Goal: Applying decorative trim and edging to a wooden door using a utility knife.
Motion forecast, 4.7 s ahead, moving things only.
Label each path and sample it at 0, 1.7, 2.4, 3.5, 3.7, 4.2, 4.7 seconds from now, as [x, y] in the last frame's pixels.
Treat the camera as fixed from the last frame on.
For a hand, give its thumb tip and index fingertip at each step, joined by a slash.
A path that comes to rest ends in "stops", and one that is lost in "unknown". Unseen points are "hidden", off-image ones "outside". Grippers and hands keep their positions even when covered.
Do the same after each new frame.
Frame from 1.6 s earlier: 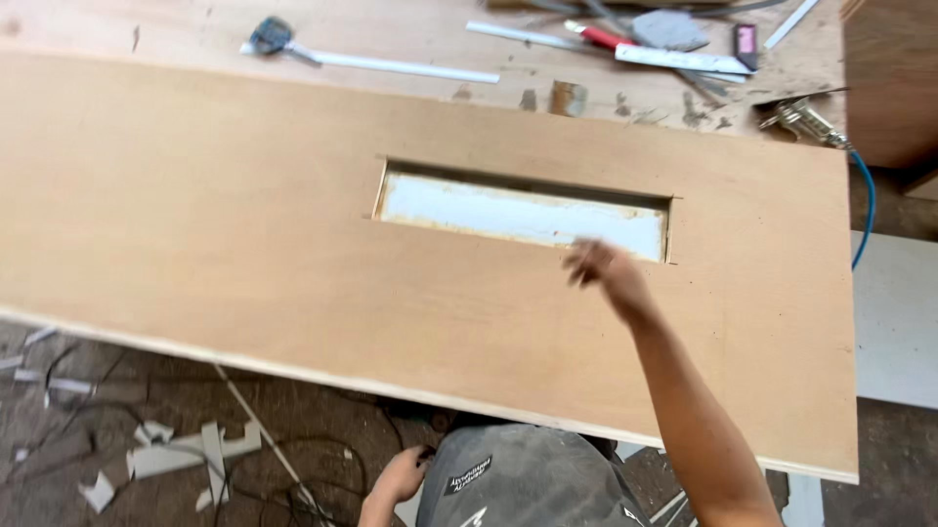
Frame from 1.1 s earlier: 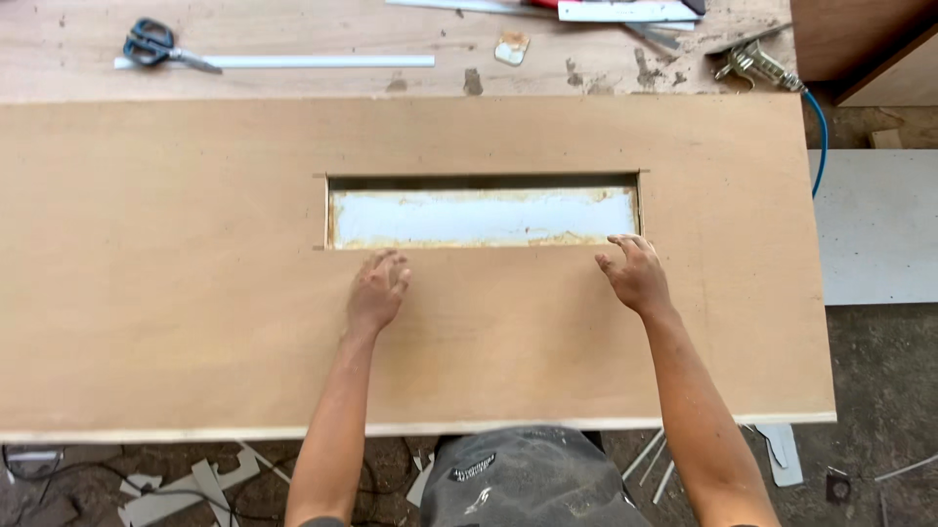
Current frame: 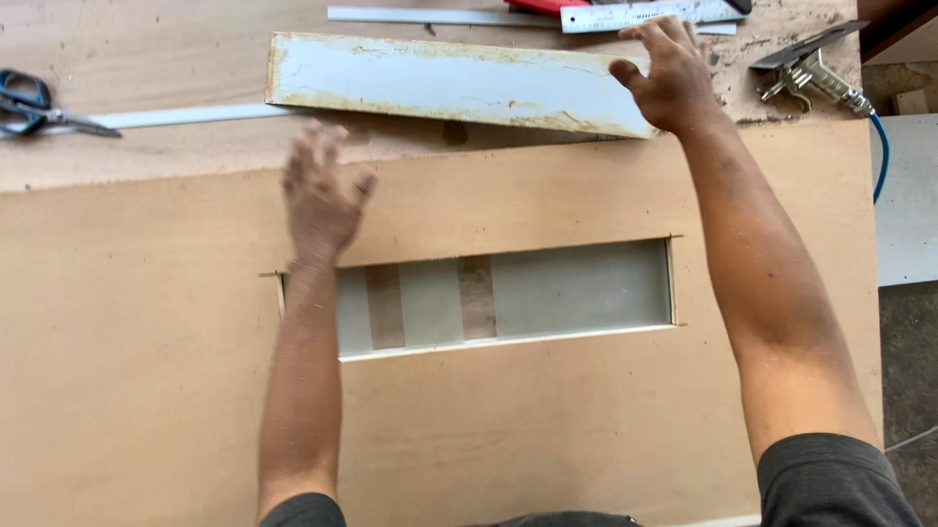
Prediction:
curved edging strip, white face and dark back: hidden [640, 65] [618, 301] [285, 255] [316, 257] [319, 245] [349, 256]
curved dark edging strip: hidden [599, 209] [614, 380] [244, 263] [262, 251] stops
straight white edging strip: [191, 116] [191, 116] [191, 116] [191, 116] [188, 126] [226, 114] [539, 322]
left hand: [375, 169]/[341, 129] [353, 202]/[363, 175] [510, 507]/[459, 434] [250, 347]/[194, 328] [251, 341]/[215, 325] [244, 337]/[213, 321] [359, 414]/[313, 404]
right hand: [610, 65]/[624, 35] outside [695, 300]/[653, 289] [425, 184]/[416, 164] [375, 112]/[367, 91] [392, 101]/[401, 90] [685, 414]/[695, 414]

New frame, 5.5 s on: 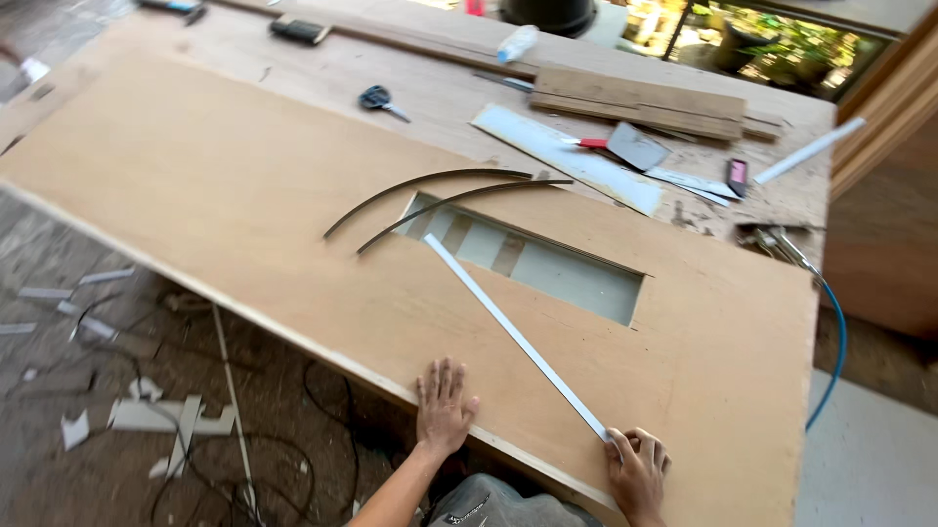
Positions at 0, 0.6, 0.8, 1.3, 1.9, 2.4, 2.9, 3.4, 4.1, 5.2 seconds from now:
curved edging strip, white face and dark back: [460, 196] [460, 196] [460, 196] [460, 196] [460, 196] [466, 198] [492, 281] [478, 303] [543, 339] [611, 398]
straight white edging strip: [517, 338] [504, 336] [480, 346] [483, 350] [489, 343] stops
left hand: [475, 398]/[461, 363] [534, 459]/[505, 417] [534, 457]/[505, 417] [530, 457]/[503, 420] [448, 381]/[430, 358] [382, 260]/[378, 249] [387, 289]/[392, 286] [358, 270]/[357, 273] [593, 335]/[597, 328] [632, 367]/[634, 355]
right hand: [607, 445]/[609, 432] [624, 406]/[617, 399] [599, 404]/[597, 392] [605, 410]/[601, 394] [612, 397]/[617, 370] [444, 250]/[449, 234] [488, 284]/[488, 267] [599, 335]/[606, 340] [676, 325]/[676, 324] [643, 300]/[654, 285]

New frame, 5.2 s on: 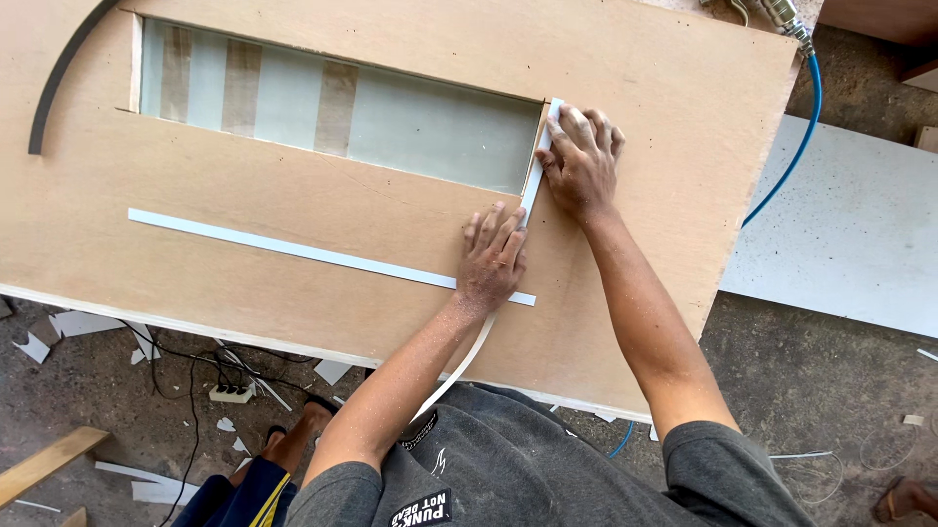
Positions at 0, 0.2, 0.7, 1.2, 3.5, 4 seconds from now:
curved edging strip, white face and dark back: [501, 285] [501, 286] [508, 290] [511, 287] [504, 241] [509, 259]
left hand: [521, 250]/[524, 233] [513, 254]/[522, 238] [521, 251]/[532, 226] [519, 252]/[531, 226] [516, 234]/[523, 209] [522, 245]/[533, 216]
right hand: [534, 151]/[549, 121] [526, 158]/[541, 126] [533, 156]/[546, 123] [535, 158]/[546, 127] outside [557, 203]/[568, 194]

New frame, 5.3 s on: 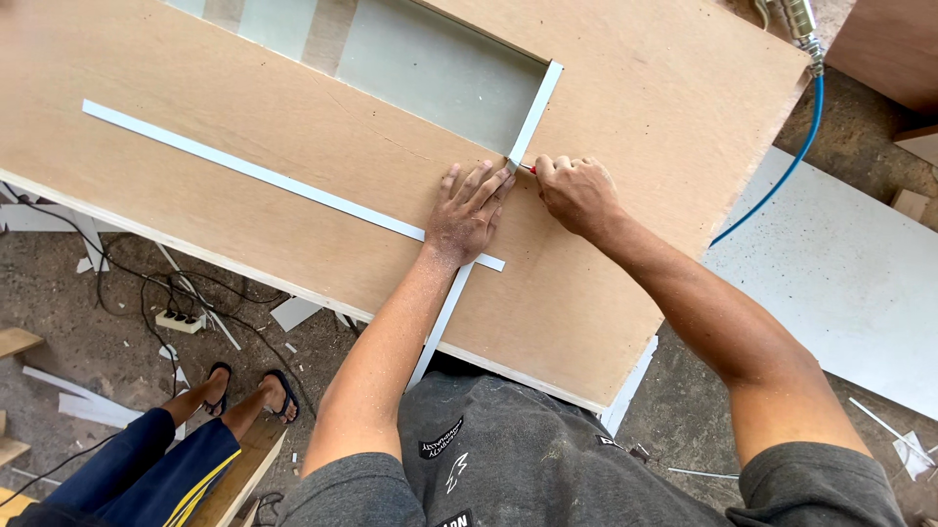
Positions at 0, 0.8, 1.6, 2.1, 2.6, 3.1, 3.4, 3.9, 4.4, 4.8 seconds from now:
red utility knife: [531, 170] [534, 173] [537, 171] [542, 174] [549, 174] [538, 171] [538, 173] [538, 173] [547, 173] [538, 171]

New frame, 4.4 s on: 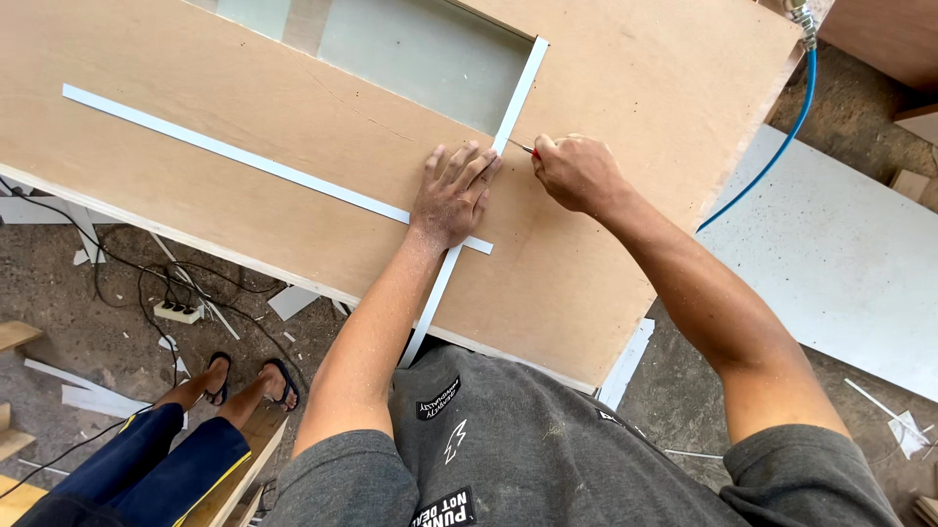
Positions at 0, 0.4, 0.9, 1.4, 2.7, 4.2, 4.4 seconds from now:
curved edging strip, white face and dark back: [471, 208] [469, 208] [469, 208] [461, 222] outside [179, 163] [170, 153]
red utility knife: [533, 152] [524, 151] [528, 152] [574, 197] [527, 501] [331, 197] [310, 178]
left hand: [484, 192]/[501, 160] [485, 193]/[501, 162] [484, 190]/[500, 160] [491, 176]/[485, 162] outside [262, 146]/[266, 145] [252, 136]/[263, 138]
right hand: [534, 160]/[550, 157] [530, 159]/[542, 154] [535, 163]/[551, 159] [564, 208]/[581, 201] [524, 494]/[548, 429] [324, 209]/[326, 220] [302, 192]/[309, 209]

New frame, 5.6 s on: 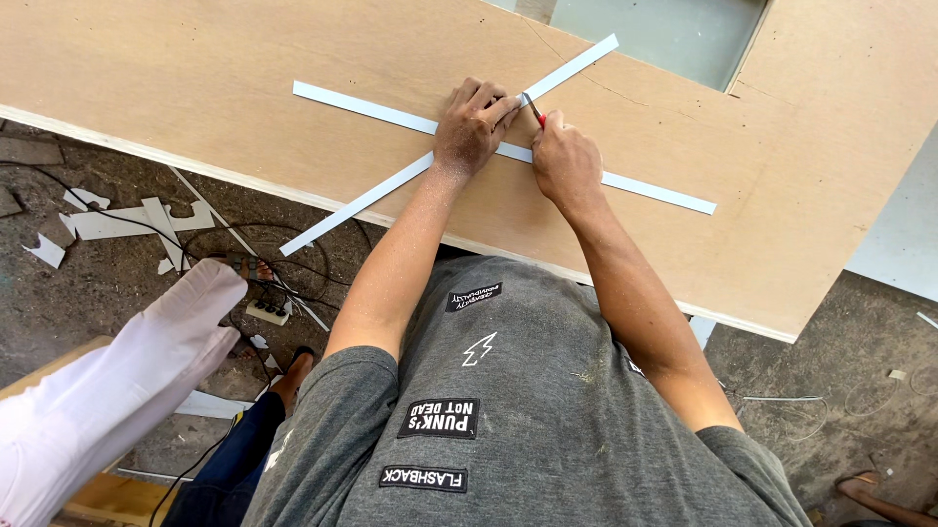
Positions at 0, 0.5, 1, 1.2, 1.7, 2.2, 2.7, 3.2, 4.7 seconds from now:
curved edging strip, white face and dark back: [450, 146] [449, 147] [448, 148] [449, 147] [445, 148] [447, 146] [447, 145] [517, 177] [752, 316]
red utility knife: [541, 120] [540, 123] [541, 129] [544, 132] [545, 120] [540, 117] [557, 131] [628, 274] hidden
left hand: [516, 106]/[521, 101] [511, 103]/[515, 101] [514, 102]/[514, 103] [515, 103]/[514, 105] [515, 104]/[519, 101] [517, 103]/[519, 99] [513, 105]/[512, 96] [587, 169]/[566, 165] [761, 331]/[754, 337]
right hand: [545, 130]/[551, 139] [546, 131]/[552, 139] [546, 139]/[553, 147] [552, 142]/[557, 152] [549, 127]/[560, 135] [547, 127]/[557, 133] [563, 138]/[572, 147] [629, 226]/[657, 182] [754, 321]/[754, 319]

